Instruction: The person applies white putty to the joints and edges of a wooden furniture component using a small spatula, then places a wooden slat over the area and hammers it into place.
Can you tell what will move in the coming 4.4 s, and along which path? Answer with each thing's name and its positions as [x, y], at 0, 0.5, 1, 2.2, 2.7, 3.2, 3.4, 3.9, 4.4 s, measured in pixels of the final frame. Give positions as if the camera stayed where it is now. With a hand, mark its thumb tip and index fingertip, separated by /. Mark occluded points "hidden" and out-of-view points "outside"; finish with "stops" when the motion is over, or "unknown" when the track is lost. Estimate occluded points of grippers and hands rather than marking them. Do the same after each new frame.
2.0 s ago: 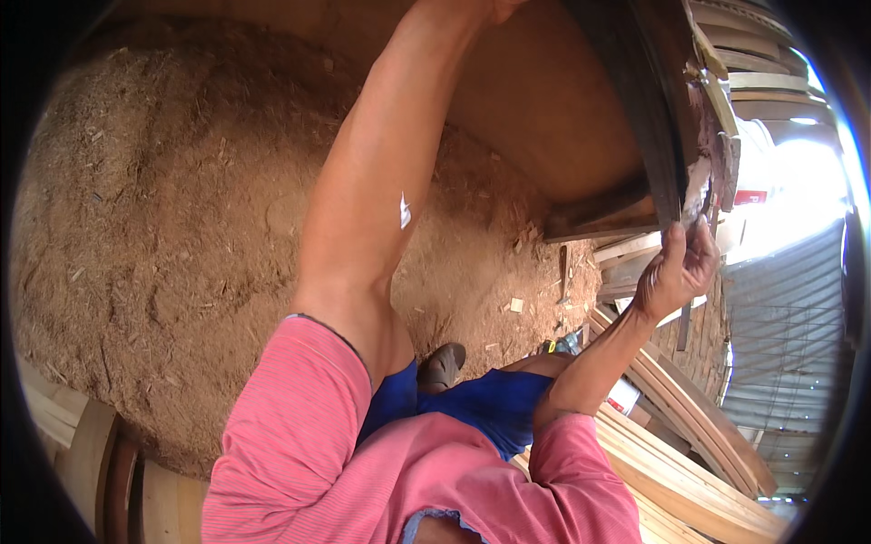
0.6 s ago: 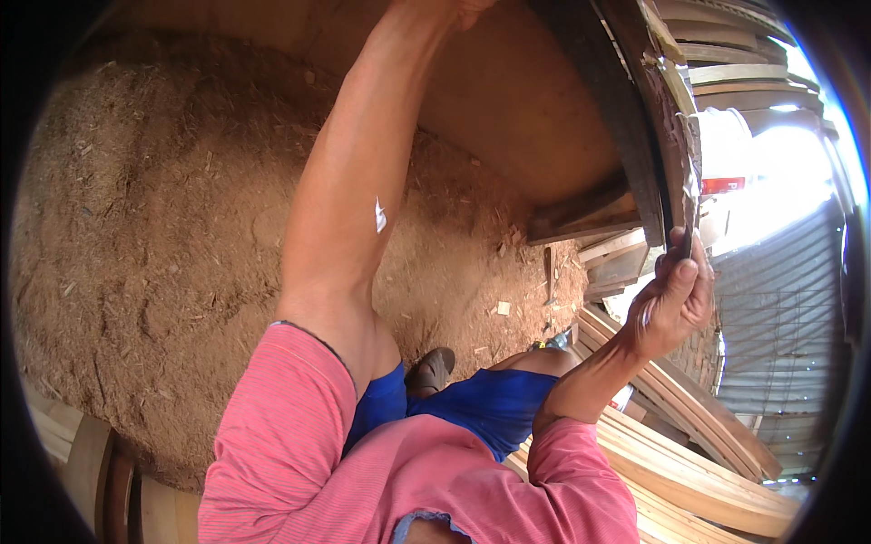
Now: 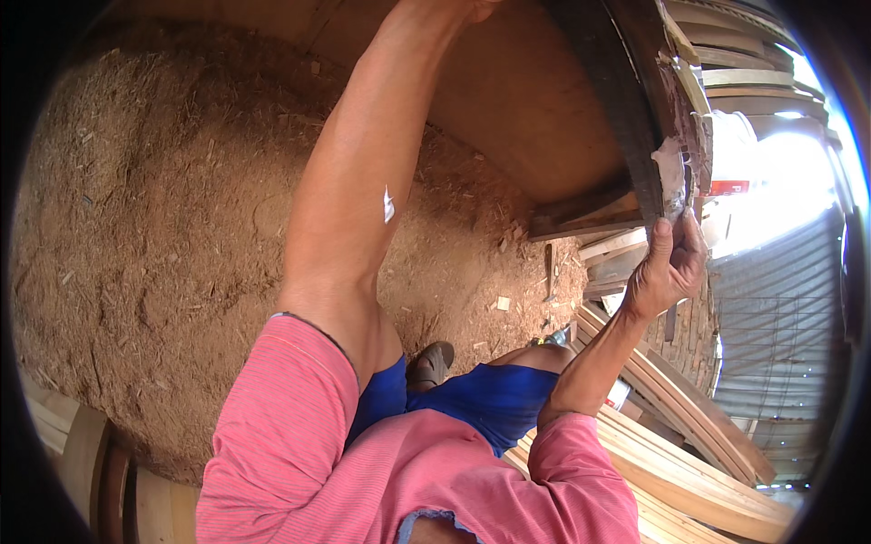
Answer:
small putty spatula: [674, 197] [674, 200] [677, 168] [748, 88] [741, 84] [719, 73] [754, 130] [650, 211] [583, 123]
right hand: [662, 217]/[682, 207] [661, 209]/[681, 205] [673, 193]/[688, 176] unknown

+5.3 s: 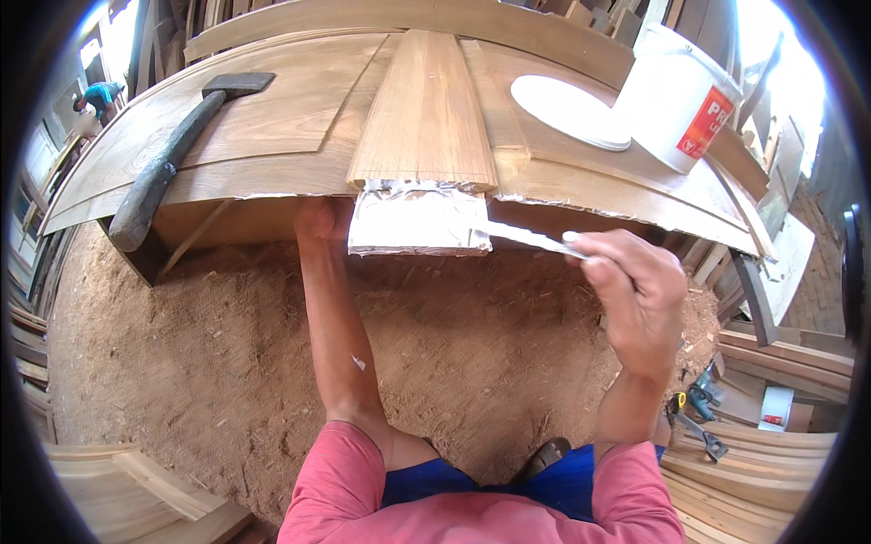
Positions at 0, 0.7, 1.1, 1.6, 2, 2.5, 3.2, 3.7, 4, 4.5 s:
small putty spatula: [551, 245] [558, 197] [533, 175] [504, 175] [414, 138] [441, 173] [547, 245] [528, 225] [607, 291] [589, 231]
left hand: [317, 175]/[329, 142] [320, 173]/[332, 139] [323, 173]/[333, 136] [325, 175]/[336, 140] [328, 174]/[340, 144] [326, 175]/[339, 142] [347, 167]/[329, 139] [347, 157]/[326, 132] [351, 131]/[354, 117] [330, 131]/[338, 120]
right hand: [597, 251]/[585, 236] [597, 203]/[594, 184] [580, 187]/[582, 166] [563, 183]/[568, 166] [470, 147]/[467, 142] [509, 171]/[501, 152] [586, 263]/[579, 240] [575, 248]/[570, 224] [627, 313]/[625, 269] [597, 278]/[604, 228]

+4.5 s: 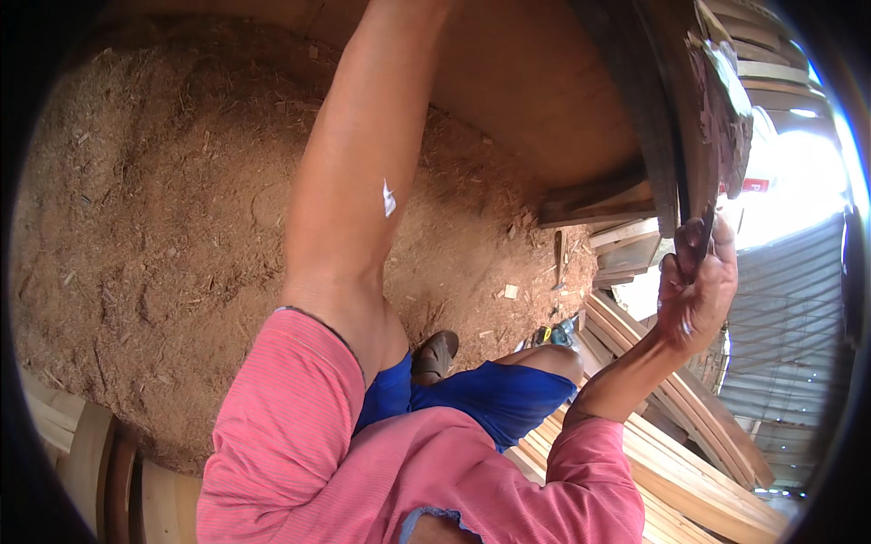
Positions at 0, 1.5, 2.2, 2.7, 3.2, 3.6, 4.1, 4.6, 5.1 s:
small putty spatula: [710, 207] [721, 208] [672, 138] [719, 200] [762, 208] [712, 206] [705, 225] [715, 199] [718, 209]
right hand: [708, 246]/[711, 209] [719, 270]/[717, 225] [646, 169]/[679, 164] [712, 270]/[717, 227] [767, 248]/[767, 202] [711, 239]/[709, 216] [694, 248]/[707, 231] [708, 240]/[715, 211] [722, 267]/[720, 225]

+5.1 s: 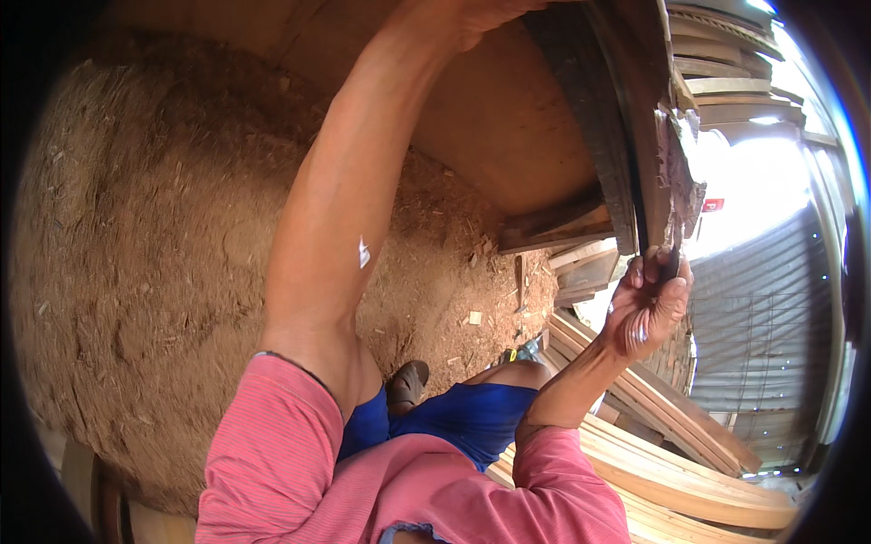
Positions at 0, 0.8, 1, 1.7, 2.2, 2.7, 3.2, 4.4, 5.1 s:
small putty spatula: [675, 238] [626, 205] [624, 211] [664, 245] [668, 235] [651, 201] [637, 212] [623, 304] [457, 208]
left hand: outside outside outside outside outside outside outside [380, 123]/[362, 108] unknown
right hand: [680, 289]/[676, 251] [606, 228]/[638, 226] [608, 237]/[633, 228] [660, 292]/[665, 261] [658, 271]/[673, 249] [634, 229]/[657, 221] [635, 243]/[656, 233] [627, 325]/[631, 299] [484, 239]/[488, 194]

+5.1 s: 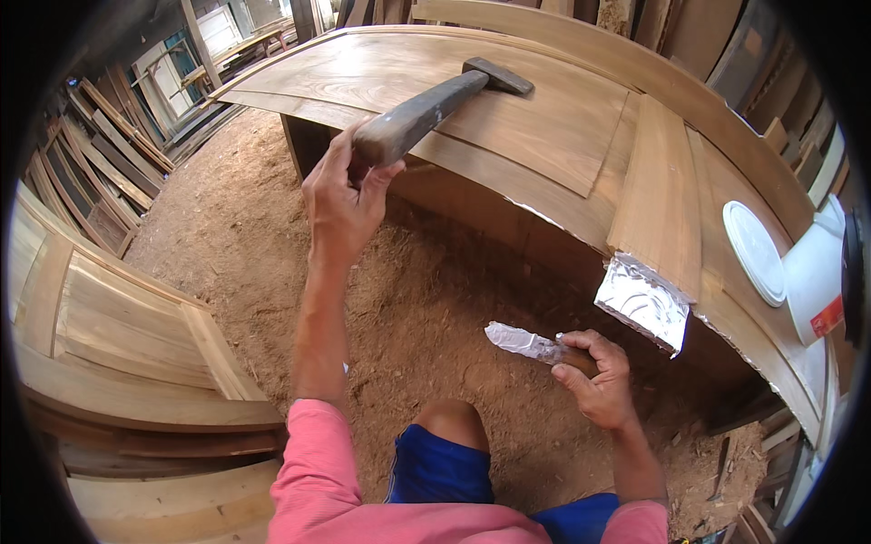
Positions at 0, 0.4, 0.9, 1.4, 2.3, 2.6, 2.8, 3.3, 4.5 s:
small putty spatula: [542, 350] [499, 284] [428, 181] [475, 205] [488, 199] [506, 216] [500, 236] [477, 187] [581, 273]
hammer with dark handle: [438, 103] [543, 100] [532, 105] stops
left hand: [407, 158]/[360, 113] [529, 59]/[530, 30] [181, 144]/[196, 117] [281, 212]/[291, 200] [372, 235]/[381, 229] [376, 234]/[384, 229] [375, 234]/[383, 229] [379, 232]/[390, 228] [386, 233]/[395, 227]
right hand: [559, 370]/[565, 344] [508, 309]/[516, 296] [437, 208]/[438, 200] [474, 227]/[477, 223] [499, 229]/[507, 212] [507, 234]/[506, 232] [507, 257]/[506, 252] [489, 219]/[488, 212] [572, 292]/[574, 281]

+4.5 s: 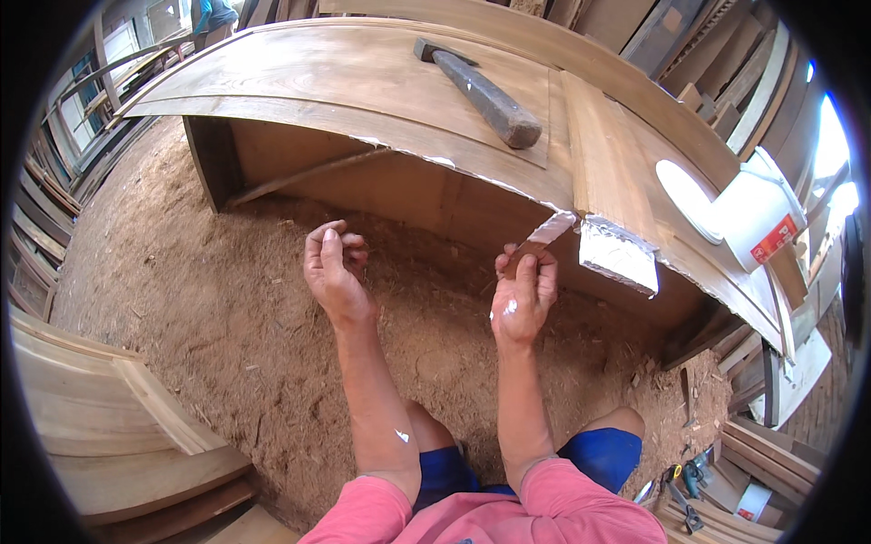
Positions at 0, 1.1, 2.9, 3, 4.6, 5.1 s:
small putty spatula: [536, 242] [336, 167] [838, 254] [826, 272] [781, 219] [781, 202]
left hand: [329, 232]/[338, 225] [289, 248]/[298, 239] [388, 206]/[400, 218] [423, 194]/[435, 206] [610, 217]/[587, 201] [635, 155]/[625, 146]
right hand: [531, 262]/[530, 251] [359, 192]/[355, 191] [844, 276]/[836, 273] [836, 289]/[829, 286] [781, 223]/[778, 242] [778, 203]/[776, 220]

